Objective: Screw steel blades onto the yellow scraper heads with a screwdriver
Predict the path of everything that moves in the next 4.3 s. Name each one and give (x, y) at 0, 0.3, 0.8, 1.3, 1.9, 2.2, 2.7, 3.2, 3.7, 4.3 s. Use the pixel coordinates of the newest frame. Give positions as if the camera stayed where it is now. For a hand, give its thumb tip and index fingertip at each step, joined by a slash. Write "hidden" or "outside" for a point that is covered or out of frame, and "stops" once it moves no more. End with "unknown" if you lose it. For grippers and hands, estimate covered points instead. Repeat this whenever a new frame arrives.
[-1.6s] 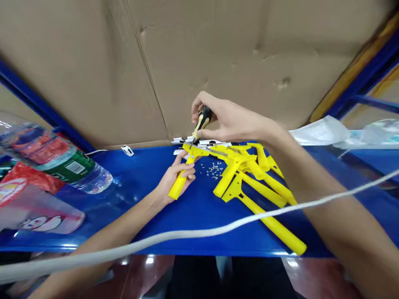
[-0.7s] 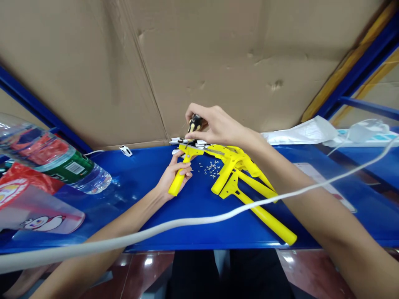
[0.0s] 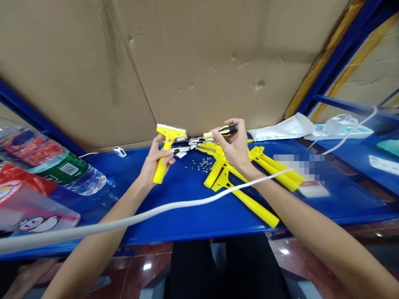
black and cream screwdriver: (216, 133) (205, 147) (203, 151) (206, 145) (218, 133) (209, 143) (206, 149) (213, 138) stops
yellow scraper with blade: (165, 153) (159, 151) (162, 153) (162, 152) (174, 163) (173, 162) (173, 163) (174, 164) (177, 168) (175, 168)
left hand: (174, 153)/(167, 135) (166, 153)/(160, 129) (169, 156)/(164, 130) (170, 152)/(163, 134) (180, 157)/(176, 145) (180, 157)/(174, 145) (180, 158)/(175, 144) (181, 158)/(177, 148) (184, 161)/(185, 150) (184, 161)/(183, 149)
right hand: (213, 131)/(225, 125) (198, 149)/(206, 141) (195, 154)/(203, 146) (202, 146)/(210, 138) (217, 130)/(226, 124) (205, 146)/(211, 136) (201, 151)/(206, 143) (209, 138)/(217, 130) (210, 135)/(220, 128) (210, 136)/(220, 128)

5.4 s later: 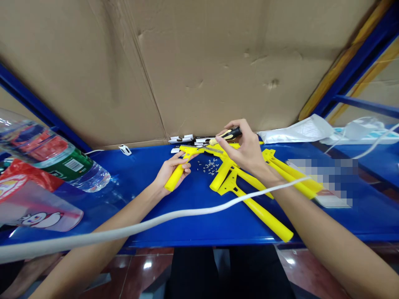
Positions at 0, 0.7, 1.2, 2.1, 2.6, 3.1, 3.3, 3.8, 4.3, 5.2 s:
black and cream screwdriver: (221, 138) (220, 139) (223, 138) (229, 149) stops
left hand: (189, 161)/(189, 148) (192, 162)/(186, 148) (194, 164)/(186, 149) stops
right hand: (217, 138)/(226, 130) (218, 140)/(225, 133) (220, 143)/(222, 130) (225, 154)/(232, 139) (225, 152)/(230, 142) (225, 150)/(233, 141) (226, 149)/(232, 137) (224, 149)/(232, 144) (224, 150)/(233, 137) (225, 149)/(233, 141)

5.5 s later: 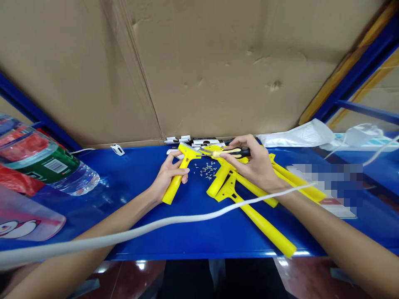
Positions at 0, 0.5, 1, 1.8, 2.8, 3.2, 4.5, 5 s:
black and cream screwdriver: (226, 154) (225, 152) (224, 153) (223, 153) (223, 158) (224, 154) (318, 108) (317, 114)
yellow scraper with blade: (180, 173) (180, 173) (179, 172) (178, 171) (177, 171) (177, 169) (239, 134) (248, 124)
left hand: (191, 172)/(183, 155) (190, 172)/(183, 155) (190, 171)/(182, 153) (190, 170)/(181, 152) (191, 169)/(180, 153) (191, 170)/(180, 153) (209, 135)/(205, 138) (200, 141)/(199, 143)
right hand: (223, 153)/(232, 146) (224, 155)/(230, 144) (222, 158)/(226, 147) (221, 157)/(224, 150) (218, 159)/(221, 157) (221, 150)/(229, 164) (280, 110)/(286, 121) (287, 110)/(293, 120)

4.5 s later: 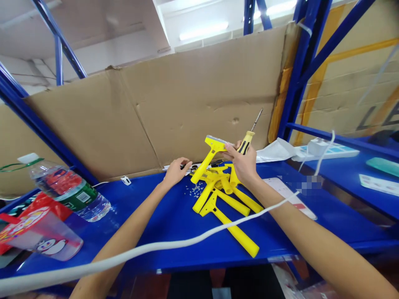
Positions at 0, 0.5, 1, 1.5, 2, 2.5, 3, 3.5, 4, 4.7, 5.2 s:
black and cream screwdriver: (248, 140) (257, 141) (253, 144) (249, 145) (246, 145) (246, 145) (239, 147) (230, 152) (217, 159) (214, 161) (219, 159)
yellow scraper with blade: (206, 160) (216, 152) (215, 156) (211, 159) (209, 161) (209, 160) (202, 163) (194, 175) (197, 196) (189, 194) (190, 191)
black and white card blade sleeve: (187, 168) (187, 170) (187, 177) (185, 175) (193, 189) (192, 188) (178, 179) (188, 181) (195, 179) (189, 176) (192, 170)
left hand: (193, 162)/(192, 164) (189, 167)/(190, 168) (182, 181)/(182, 178) (179, 182)/(176, 172) (182, 192)/(189, 180) (190, 194)/(191, 184) (179, 177)/(182, 178) (180, 178)/(183, 180) (173, 173)/(191, 177) (189, 191)/(186, 173) (190, 191)/(184, 170)
right hand: (225, 144)/(237, 148) (236, 141)/(247, 146) (232, 144)/(244, 148) (229, 147)/(240, 150) (227, 148)/(238, 151) (227, 147)/(239, 151) (220, 150)/(233, 154) (208, 160)/(222, 162) (202, 168)/(215, 170) (197, 172)/(209, 170) (200, 170)/(214, 168)

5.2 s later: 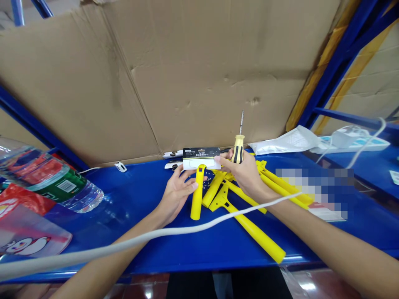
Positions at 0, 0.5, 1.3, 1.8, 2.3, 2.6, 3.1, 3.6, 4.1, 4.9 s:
black and cream screwdriver: (239, 146) (230, 150) (225, 156) (230, 149) (214, 162) (213, 163) (217, 162) (240, 139) (216, 156) (229, 151)
yellow scraper with blade: (199, 183) (182, 189) (185, 205) (161, 190) (141, 215) (150, 212) (107, 228) stops
black and white card blade sleeve: (201, 158) (196, 162) (192, 173) (169, 162) (158, 191) (166, 200) (152, 193) stops
yellow scraper handle without blade: (213, 189) (213, 189) (213, 189) (213, 189) (213, 189) (213, 189) (214, 186) (190, 150) (205, 169) (223, 166)
left hand: (202, 184)/(192, 157) (198, 179)/(193, 160) (204, 180)/(210, 180) (172, 168)/(161, 158) (148, 189)/(140, 179) (164, 193)/(163, 186) (214, 193)/(214, 185) (185, 168)/(189, 160) (206, 186)/(209, 180) (199, 169)/(201, 164)
right hand: (214, 159)/(229, 157) (212, 164)/(222, 164) (204, 174)/(217, 167) (213, 158)/(221, 160) (216, 170)/(218, 163) (215, 172)/(218, 165) (215, 166)/(221, 163) (229, 139)/(224, 146) (209, 163)/(208, 159) (219, 152)/(218, 152)

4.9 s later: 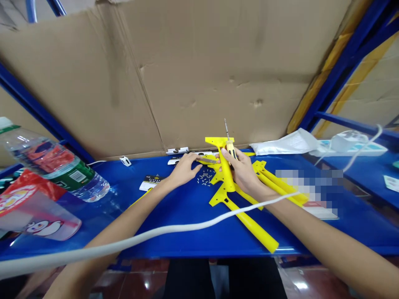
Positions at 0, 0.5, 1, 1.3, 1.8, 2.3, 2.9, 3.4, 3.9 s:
black and cream screwdriver: (231, 149) (229, 150) (214, 162) (208, 168) (206, 172) (208, 173) (207, 175) (207, 174) (210, 172)
yellow scraper handle without blade: (224, 164) (226, 166) (218, 180) (215, 186) (213, 189) (213, 190) (212, 193) (211, 193) (216, 196)
small yellow clamp plate: (206, 159) (200, 155) (176, 155) (181, 165) (185, 158) (188, 164) (181, 162) (187, 167) (192, 169)
steel scraper blade: (205, 160) (195, 156) (182, 150) (175, 165) (186, 164) (194, 163) (187, 165) (195, 169) (195, 174)
left hand: (201, 166)/(203, 161) (204, 153)/(203, 153) (182, 157)/(178, 155) (183, 161)/(183, 159) (189, 161)/(185, 152) (194, 170)/(193, 160) (190, 165)/(189, 160) (195, 170)/(194, 167) (201, 173)/(198, 170)
right hand: (221, 150)/(220, 150) (221, 151)/(219, 151) (205, 167)/(209, 175) (200, 173)/(203, 183) (197, 178)/(201, 186) (198, 178)/(199, 183) (196, 182)/(198, 182) (196, 180)/(198, 182) (198, 176)/(205, 176)

